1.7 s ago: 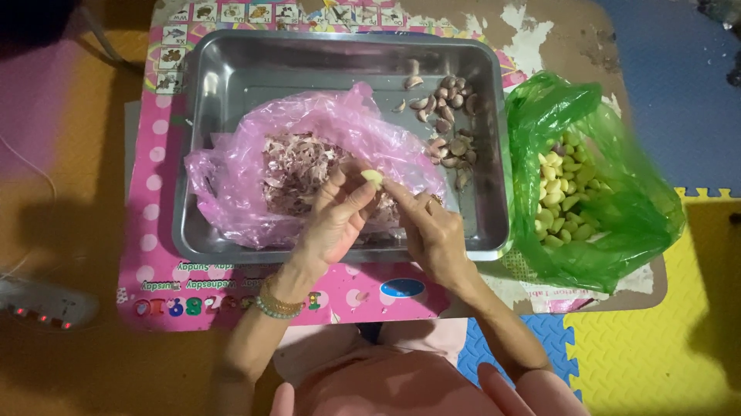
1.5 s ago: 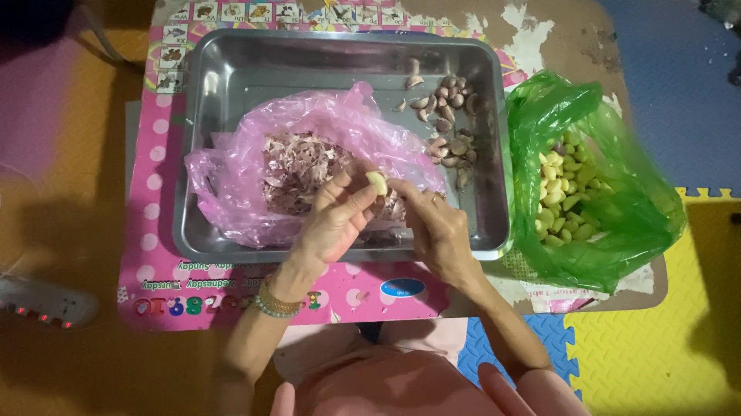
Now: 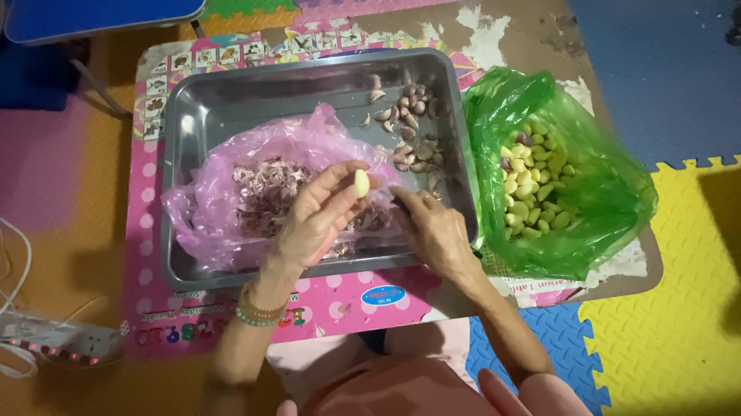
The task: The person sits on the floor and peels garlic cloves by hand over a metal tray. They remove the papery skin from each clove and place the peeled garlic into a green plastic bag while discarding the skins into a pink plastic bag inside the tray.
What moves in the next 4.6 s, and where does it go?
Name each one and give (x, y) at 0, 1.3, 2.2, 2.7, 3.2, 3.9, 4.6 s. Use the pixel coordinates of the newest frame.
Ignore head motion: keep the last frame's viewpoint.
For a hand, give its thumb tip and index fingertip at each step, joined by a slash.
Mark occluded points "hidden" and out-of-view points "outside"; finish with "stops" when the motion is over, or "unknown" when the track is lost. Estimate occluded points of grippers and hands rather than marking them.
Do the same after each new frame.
slender garlic clove: hidden hidden (356, 115) (323, 191) (316, 197) (317, 211) (298, 205)
small dark-handled knife: (399, 205) hidden (391, 195) (344, 203) (339, 208) (332, 214) (325, 212)
left hand: (358, 189)/(365, 166) (342, 162)/(361, 154) (360, 133)/(355, 108) (317, 204)/(315, 191) (312, 205)/(315, 200) (307, 218)/(306, 213) (307, 208)/(291, 189)
right hand: (393, 212)/(390, 194) (404, 227)/(389, 200) (407, 218)/(390, 191) (355, 211)/(338, 190) (347, 216)/(330, 195) (335, 219)/(322, 207) (319, 217)/(309, 200)

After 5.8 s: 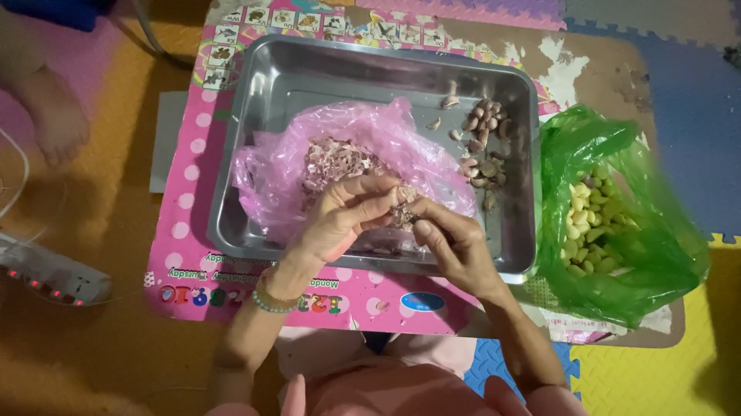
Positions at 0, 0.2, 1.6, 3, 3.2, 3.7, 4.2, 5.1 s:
small dark-handled knife: (413, 218) (445, 200) (415, 209) (420, 207) (425, 209) (413, 219) (414, 217) (449, 202)
left hand: (387, 198)/(393, 181) (381, 195)/(389, 178) (392, 202)/(391, 189) (405, 206)/(407, 204) (411, 204)/(407, 191) (402, 198)/(403, 184) (399, 204)/(398, 188) (394, 213)/(397, 189)
right hand: (416, 222)/(404, 221) (453, 208)/(441, 196) (424, 218)/(410, 197) (426, 211)/(412, 194) (433, 213)/(415, 199) (425, 226)/(404, 223) (424, 222)/(406, 213) (461, 214)/(447, 199)

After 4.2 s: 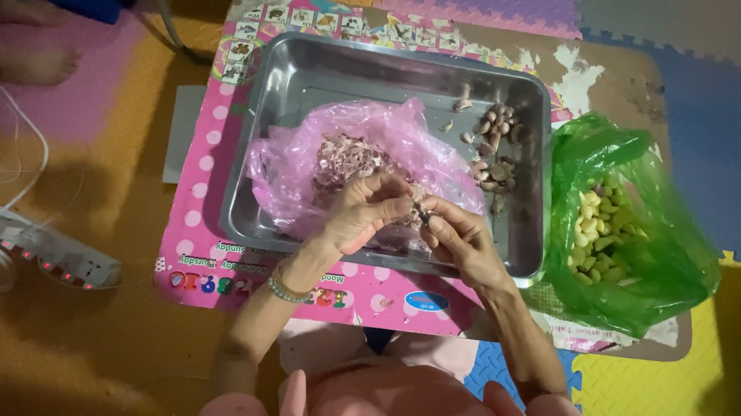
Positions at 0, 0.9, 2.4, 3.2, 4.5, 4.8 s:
small dark-handled knife: (424, 215) (459, 201) hidden hidden (434, 210) (464, 196)
right hand: (433, 220)/(416, 211) (470, 213)/(457, 199) (460, 218)/(446, 197) (437, 230)/(421, 210) (448, 219)/(430, 201) (469, 207)/(459, 182)

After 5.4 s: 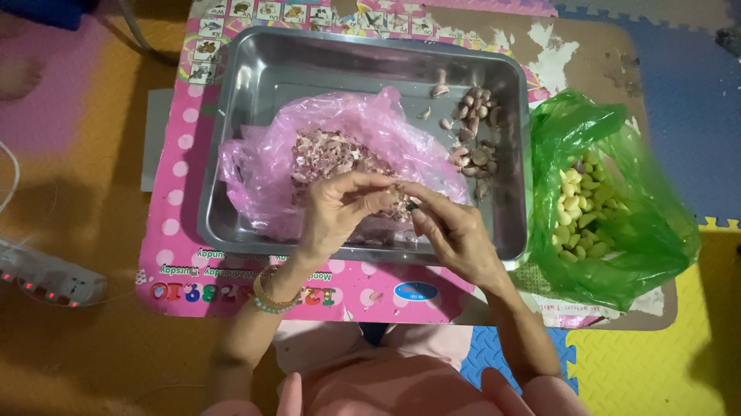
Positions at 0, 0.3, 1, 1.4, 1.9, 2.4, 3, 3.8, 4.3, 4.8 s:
slender garlic clove: (394, 191) (392, 191) (394, 190) (390, 193) (385, 188) (383, 190) (383, 203) (386, 201) (396, 204) (384, 189)
small dark-handled knife: (411, 205) (413, 202) (416, 206) (421, 215) hidden hidden (440, 198) (409, 216) (423, 196) (416, 215)
right hand: (418, 216)/(402, 189) (419, 213)/(403, 189) (420, 216)/(403, 195) (425, 221)/(409, 198) (419, 230)/(404, 208) (420, 225)/(397, 208) (449, 209)/(433, 187) (415, 227)/(399, 204) (433, 206)/(420, 183) (420, 216)/(411, 192)

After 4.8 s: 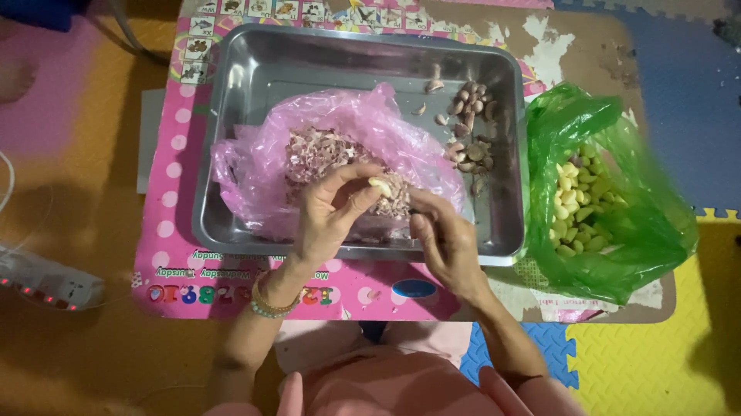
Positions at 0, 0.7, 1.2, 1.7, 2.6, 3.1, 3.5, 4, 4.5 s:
slender garlic clove: (380, 186) (384, 190) (388, 198) (389, 199) (382, 191) (381, 187) (386, 195) (386, 196) (392, 200)
left hand: (380, 191)/(380, 172) (381, 192)/(382, 179) (385, 197)/(391, 184) (385, 197)/(389, 181) (375, 187)/(376, 176) (377, 186)/(375, 178) (377, 189)/(377, 183) (394, 205)/(387, 179) (395, 208)/(394, 187)
right hand: (417, 213)/(407, 189) (416, 216)/(400, 197) (424, 208)/(408, 192) (419, 215)/(409, 186) (408, 226)/(397, 202) (418, 215)/(394, 196) (436, 204)/(416, 188) (421, 220)/(406, 194) (419, 217)/(403, 197)

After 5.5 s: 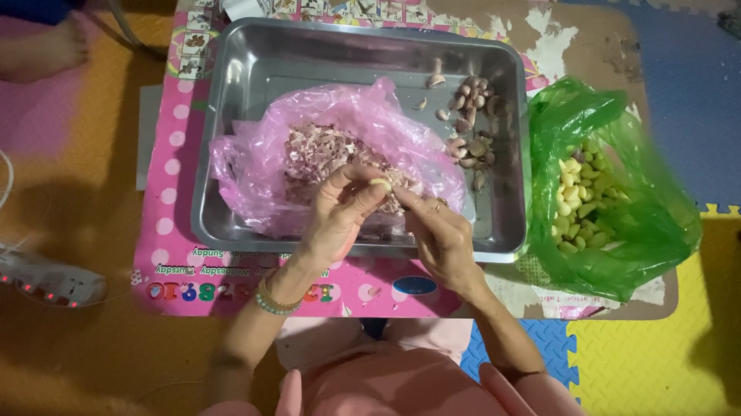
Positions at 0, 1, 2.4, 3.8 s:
slender garlic clove: (381, 184) (384, 185) (391, 190) (413, 205)
small dark-handled knife: hidden hidden (408, 211) (438, 194)
left hand: (379, 187)/(375, 178) (382, 186)/(378, 173) (384, 185)/(393, 170) (408, 202)/(420, 186)
right hand: (416, 217)/(400, 198) (415, 213)/(398, 196) (424, 223)/(407, 205) (458, 206)/(442, 190)

